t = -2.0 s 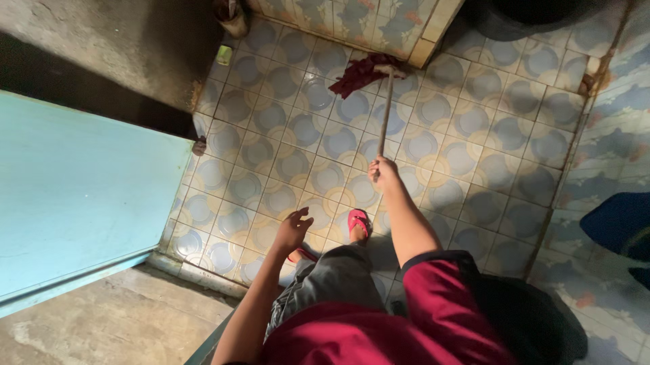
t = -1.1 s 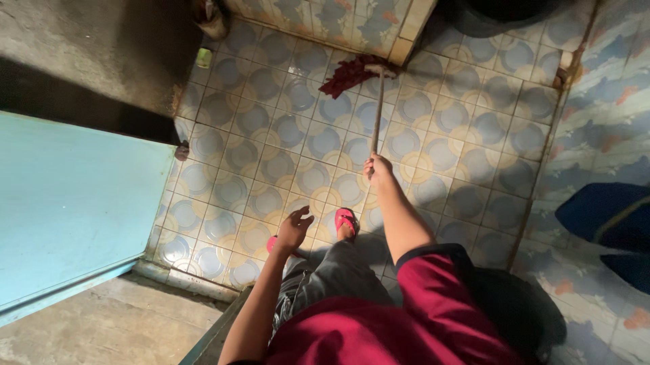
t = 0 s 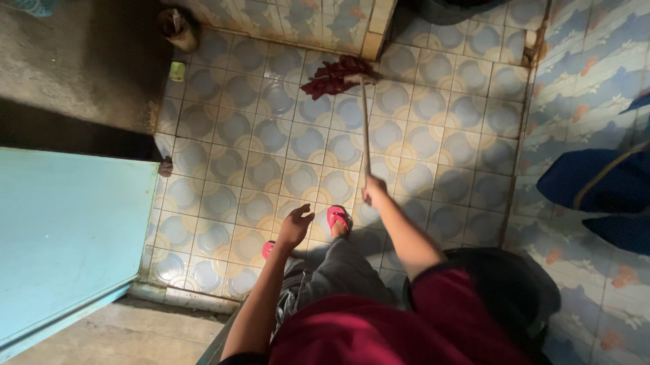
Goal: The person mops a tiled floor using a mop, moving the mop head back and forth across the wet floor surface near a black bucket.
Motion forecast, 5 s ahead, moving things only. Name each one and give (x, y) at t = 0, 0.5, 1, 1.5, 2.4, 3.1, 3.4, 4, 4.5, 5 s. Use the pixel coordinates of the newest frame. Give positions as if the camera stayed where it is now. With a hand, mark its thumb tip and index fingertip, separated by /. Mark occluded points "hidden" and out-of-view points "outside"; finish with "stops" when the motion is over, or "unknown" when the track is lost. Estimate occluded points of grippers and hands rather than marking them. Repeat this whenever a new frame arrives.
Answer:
red rag mop with wooden handle: (365, 114) (338, 140) (333, 113) (317, 136) (294, 138) (275, 140) (263, 133) (248, 145) (222, 121) (230, 161)
left hand: (311, 215)/(307, 205) (309, 219)/(306, 209) (306, 222)/(301, 212) (304, 220)/(299, 210) (297, 216)/(292, 208) (282, 216)/(278, 208) (275, 216)/(270, 209) (257, 222)/(254, 216) (249, 229)/(245, 223) (257, 225)/(254, 219)
right hand: (367, 170)/(361, 183) (355, 214)/(350, 228) (342, 175)/(340, 188) (345, 204)/(344, 213) (336, 205)/(336, 212) (325, 206)/(323, 207) (311, 181)/(317, 192) (309, 201)/(308, 200) (267, 160)/(269, 166) (301, 213)/(301, 206)

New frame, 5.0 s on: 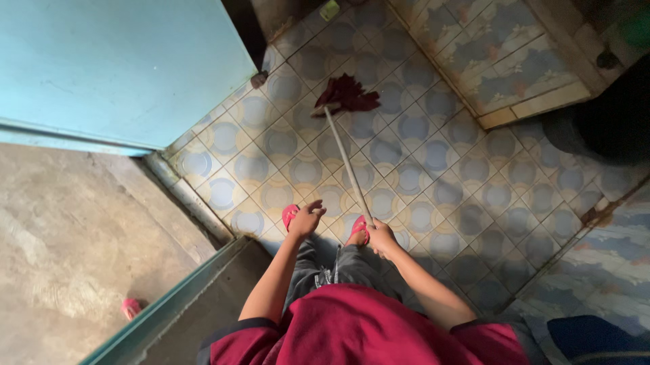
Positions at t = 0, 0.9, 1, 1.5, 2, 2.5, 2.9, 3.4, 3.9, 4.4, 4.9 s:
red rag mop with wooden handle: (338, 140) (313, 138) (313, 134) (310, 111) (334, 166) (311, 175) (268, 166) (248, 176) (282, 194) (255, 196) (224, 193)
left hand: (324, 209)/(320, 201) (303, 202)/(300, 194) (303, 203)/(301, 194) (299, 207)/(296, 199) (370, 239)/(364, 219) (370, 244)/(371, 242) (327, 219)/(326, 218) (307, 233)/(308, 223) (353, 257)/(354, 251) (332, 245)/(331, 243) (296, 234)/(296, 231)
right hand: (367, 226)/(367, 219) (348, 221)/(351, 211) (348, 212)/(351, 203) (339, 169)/(337, 168) (376, 244)/(373, 244) (366, 256)/(366, 254) (320, 235)/(320, 234) (309, 243)/(306, 240) (356, 271)/(352, 260) (329, 259)/(330, 257) (295, 249)/(299, 248)

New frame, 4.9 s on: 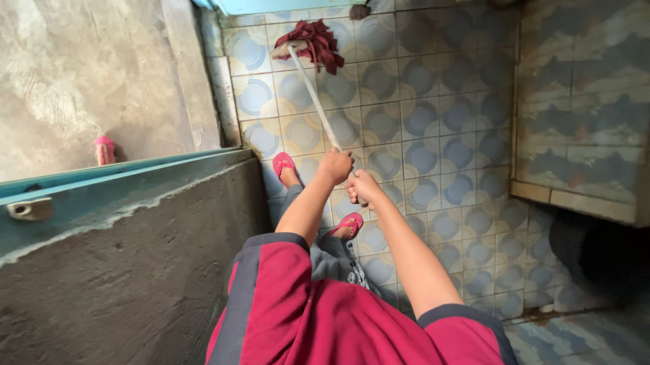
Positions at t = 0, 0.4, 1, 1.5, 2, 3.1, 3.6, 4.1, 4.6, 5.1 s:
red rag mop with wooden handle: (310, 88) (374, 115) (445, 157) (416, 124) (360, 73) (467, 190) (448, 160) (388, 113) (423, 136) (477, 199)
left hand: (348, 169)/(347, 165) (391, 209)/(392, 205) (430, 246)/(429, 242) (405, 207)/(404, 203) (362, 160)/(361, 155) (431, 271)/(430, 266) (421, 243)/(421, 235) (384, 194)/(382, 189) (403, 218)/(403, 213) (423, 265)/(429, 263)
right hand: (347, 182)/(350, 183) (392, 225)/(397, 225) (433, 262)/(434, 262) (403, 221)/(405, 220) (361, 171)/(360, 166) (437, 287)/(441, 276) (428, 250)/(429, 248) (381, 206)/(385, 196) (402, 229)/(406, 218) (431, 272)/(432, 264)

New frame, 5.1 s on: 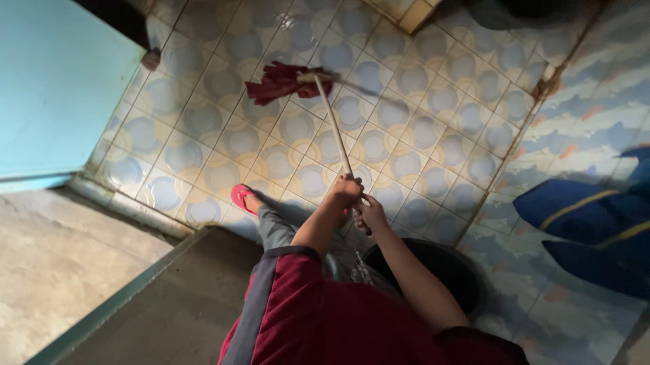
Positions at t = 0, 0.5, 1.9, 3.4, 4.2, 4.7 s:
red rag mop with wooden handle: (331, 117) (349, 99) (397, 72) outside (359, 3) (331, 51)
left hand: (354, 200)/(358, 193) (321, 187)/(322, 165) (335, 151)/(331, 135) (350, 71)/(342, 59) (357, 107)/(350, 96) (344, 131)/(337, 122)
right hand: (355, 203)/(354, 195) (351, 170)/(352, 165) (390, 140)/(390, 142) outside (396, 77)/(394, 81) (389, 129)/(388, 121)

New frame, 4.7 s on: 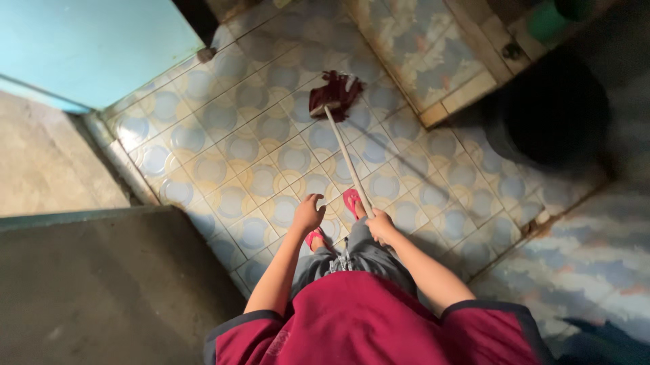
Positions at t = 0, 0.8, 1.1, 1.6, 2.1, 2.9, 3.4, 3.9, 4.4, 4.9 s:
red rag mop with wooden handle: (338, 137) (291, 83) (285, 89) (296, 136) (293, 182) (236, 139) (216, 123) (240, 155) (285, 194) (272, 209)
left hand: (324, 207)/(321, 196) (321, 215)/(313, 206) (323, 215)/(314, 207) (321, 226)/(313, 217) (322, 247)/(314, 238) (308, 247)/(299, 243) (318, 246)/(309, 242) (318, 251)/(309, 246) (330, 263)/(321, 259) (337, 265)/(328, 262)
right hand: (366, 220)/(368, 213) (330, 137)/(331, 137) (327, 136)/(328, 143) (351, 193)/(352, 195) (356, 235)/(355, 236) (288, 167)/(294, 172) (265, 145)/(273, 150) (300, 181)/(303, 183) (353, 215)/(355, 216) (350, 219)/(352, 216)

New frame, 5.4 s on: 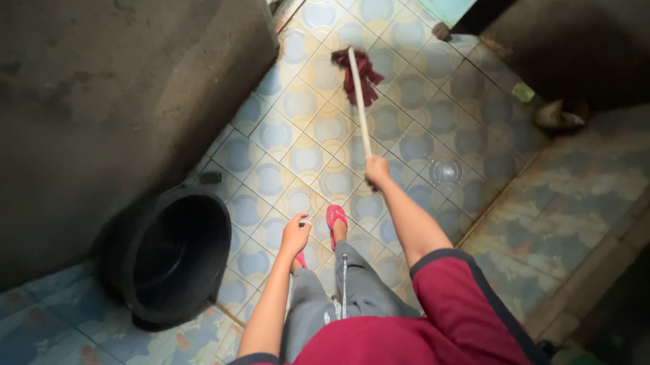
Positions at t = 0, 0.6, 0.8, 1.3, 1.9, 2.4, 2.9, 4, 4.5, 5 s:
red rag mop with wooden handle: (359, 91) (357, 85) (345, 105) (335, 173) (330, 220) (323, 175) (334, 133) (326, 263) (316, 266) (293, 229)
left hand: (309, 223)/(307, 214) (317, 234)/(312, 225) (320, 236)/(315, 226) (307, 277)/(302, 265) (313, 297)/(310, 284) (316, 301)/(310, 289) (339, 280)/(332, 270) (341, 349)/(334, 336) outside/(329, 354) outside/(329, 363)
right hand: (367, 156)/(364, 160) (366, 144)/(362, 150) (356, 170)/(353, 175) (349, 240)/(352, 246) (351, 295)/(356, 295) (350, 234)/(352, 242) (356, 181)/(352, 187) (372, 341)/(372, 329) (362, 333)/(365, 322) (337, 280)/(339, 276)

